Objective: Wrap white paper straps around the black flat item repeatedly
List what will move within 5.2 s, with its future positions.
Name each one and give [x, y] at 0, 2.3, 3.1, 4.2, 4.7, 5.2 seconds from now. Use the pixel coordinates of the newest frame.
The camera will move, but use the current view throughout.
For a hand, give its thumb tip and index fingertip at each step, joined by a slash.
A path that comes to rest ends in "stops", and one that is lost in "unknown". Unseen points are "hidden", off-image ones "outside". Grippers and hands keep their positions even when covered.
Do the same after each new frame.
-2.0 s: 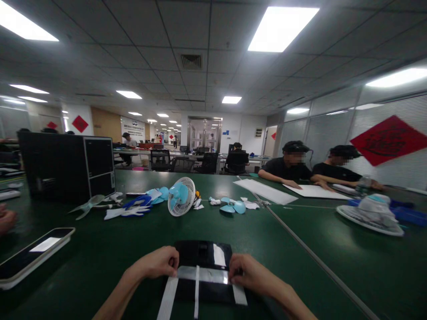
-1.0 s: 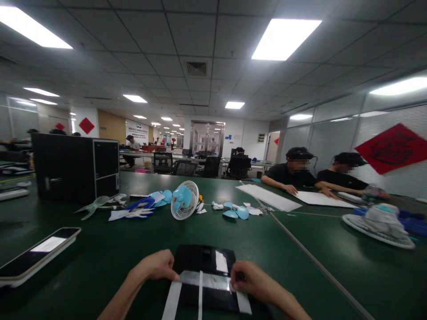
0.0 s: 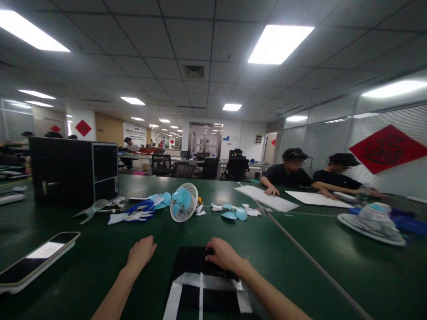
black flat panel: [206, 283] [315, 296] [315, 296] hidden [204, 280] [215, 284]
white paper straps: [202, 282] [296, 254] [271, 234] [271, 237] [271, 237] [268, 231]
left hand: [154, 244]/[153, 247] [154, 245]/[153, 248] [154, 245]/[154, 246] [156, 244]/[155, 246] [190, 265]/[190, 250] [191, 283]/[192, 251]
right hand: [209, 251]/[209, 244] [327, 284]/[322, 277] [281, 248]/[277, 244] unknown

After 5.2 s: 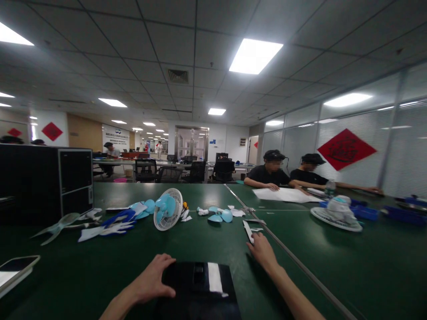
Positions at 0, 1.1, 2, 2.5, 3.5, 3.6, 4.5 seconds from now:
white paper straps: [250, 230] [262, 231] [214, 222] [192, 257] [188, 300] [188, 299] [188, 296]
left hand: [173, 294]/[176, 260] [169, 291]/[172, 260] [160, 240]/[166, 239] [170, 251]/[173, 257] [164, 305]/[161, 304] [164, 304]/[160, 304] [162, 302]/[164, 297]
right hand: [248, 242]/[248, 239] [261, 241]/[259, 243] [237, 239]/[233, 238] [221, 259]/[218, 264] [223, 295]/[221, 295] [223, 293]/[220, 293] [222, 289]/[219, 290]

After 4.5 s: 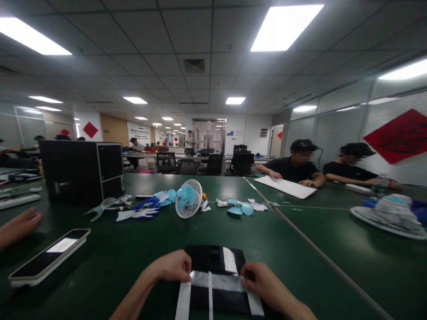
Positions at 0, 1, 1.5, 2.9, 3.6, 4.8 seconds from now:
left hand: [188, 282]/[189, 279] [193, 280]/[212, 282] [194, 281]/[211, 284] [199, 285]/[206, 282] [197, 283]/[200, 282] [173, 240]/[171, 243]
right hand: [245, 281]/[241, 281] [241, 280]/[235, 283] [215, 298]/[208, 287] [212, 315]/[203, 287] [228, 296]/[219, 294] [236, 265]/[231, 258]

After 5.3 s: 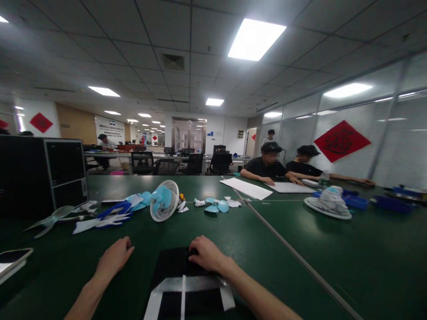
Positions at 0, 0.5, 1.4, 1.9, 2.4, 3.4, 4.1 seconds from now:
black flat panel: [185, 283] [258, 263] [278, 266] [278, 266] [278, 266] [278, 266] [273, 270]
white paper straps: [185, 284] [248, 251] [262, 256] [262, 256] [263, 257] [236, 218] [236, 223]
right hand: [192, 253]/[191, 243] [265, 244]/[265, 246] [289, 277]/[293, 278] unknown

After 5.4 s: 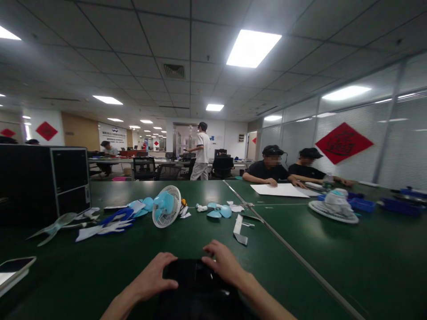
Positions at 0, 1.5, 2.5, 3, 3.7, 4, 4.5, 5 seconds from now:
white paper straps: [240, 228] [251, 224] [205, 219] [184, 246] [188, 296] [187, 296] [187, 296] [183, 298]
left hand: [177, 285]/[179, 259] [168, 293]/[170, 262] [163, 245]/[165, 236] [162, 240]/[166, 245] [163, 303]/[159, 305] [163, 301]/[159, 302] [168, 297]/[183, 296] [170, 297]/[190, 297]
right hand: [208, 256]/[205, 251] [256, 229]/[255, 234] [229, 234]/[226, 237] [215, 252]/[213, 256] [224, 287]/[224, 292] [224, 288]/[221, 292] [224, 289]/[221, 289] [200, 305]/[186, 306]

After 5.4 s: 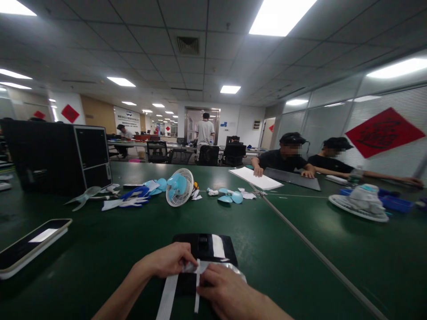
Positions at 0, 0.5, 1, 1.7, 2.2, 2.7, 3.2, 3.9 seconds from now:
left hand: [185, 267]/[201, 269] [189, 268]/[194, 269] [188, 267]/[189, 269] [176, 270]/[180, 268] [173, 271]/[177, 268] [174, 272]/[177, 268] [161, 231]/[161, 228] [160, 231]/[158, 226]
right hand: [210, 301]/[196, 299] [203, 293]/[193, 284] [210, 286]/[199, 283] [232, 274]/[226, 272] [235, 274]/[229, 271] [238, 274]/[230, 270] [233, 249]/[230, 249] [205, 246]/[202, 238]

